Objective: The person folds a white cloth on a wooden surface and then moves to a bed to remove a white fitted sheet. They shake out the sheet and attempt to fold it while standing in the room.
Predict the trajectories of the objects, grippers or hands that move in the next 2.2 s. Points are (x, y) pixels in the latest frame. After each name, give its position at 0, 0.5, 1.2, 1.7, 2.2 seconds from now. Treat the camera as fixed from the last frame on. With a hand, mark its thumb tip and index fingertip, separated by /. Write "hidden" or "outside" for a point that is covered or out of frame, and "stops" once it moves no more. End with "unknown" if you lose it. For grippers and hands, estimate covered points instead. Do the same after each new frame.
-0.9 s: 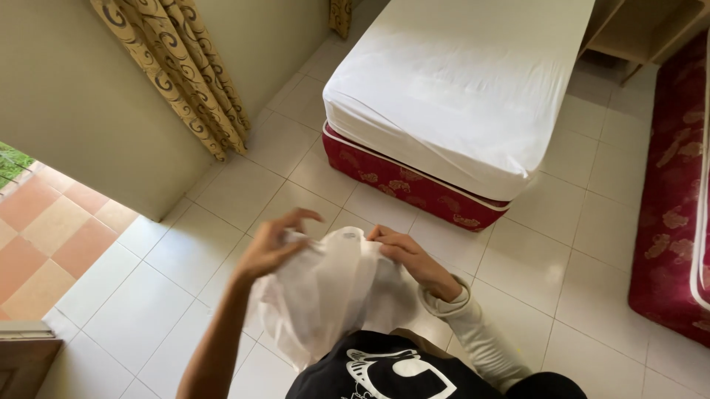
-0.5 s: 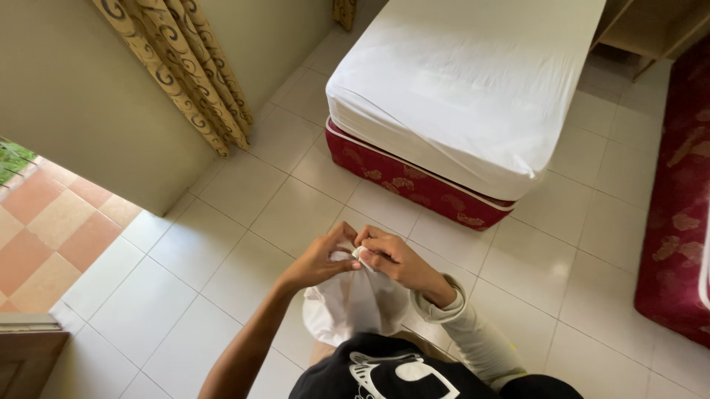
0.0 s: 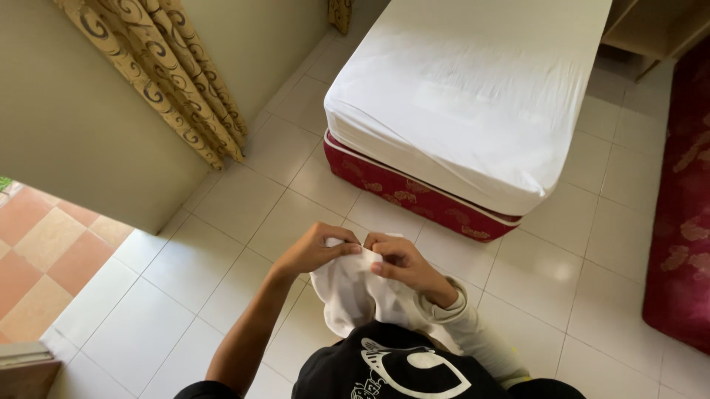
white cloth: (361, 288) (323, 198) (347, 204) (384, 239) (403, 243)
left hand: (359, 250)/(357, 249) (321, 165)/(317, 165) (335, 189)/(333, 190) (374, 195)/(367, 202) (390, 201)/(384, 204)
right hand: (372, 268)/(375, 268) (352, 199)/(349, 203) (363, 172)/(362, 172) (396, 233)/(390, 232) (404, 220)/(395, 223)

